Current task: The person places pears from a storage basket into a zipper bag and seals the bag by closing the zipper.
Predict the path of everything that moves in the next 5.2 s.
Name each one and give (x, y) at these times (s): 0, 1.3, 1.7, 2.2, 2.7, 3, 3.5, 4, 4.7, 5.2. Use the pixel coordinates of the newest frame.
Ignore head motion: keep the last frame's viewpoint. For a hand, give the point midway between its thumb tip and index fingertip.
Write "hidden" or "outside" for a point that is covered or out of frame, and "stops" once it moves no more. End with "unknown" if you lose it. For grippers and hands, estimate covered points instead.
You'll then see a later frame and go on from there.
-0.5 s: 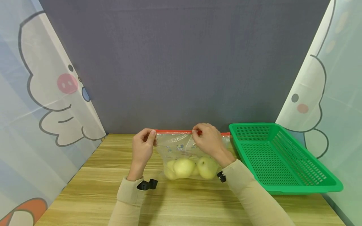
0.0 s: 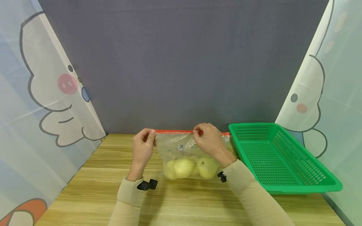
right hand: (194, 134) (200, 133) (202, 133) (205, 133) (208, 133) (210, 133) (213, 133) (216, 132) (221, 131) (222, 128)

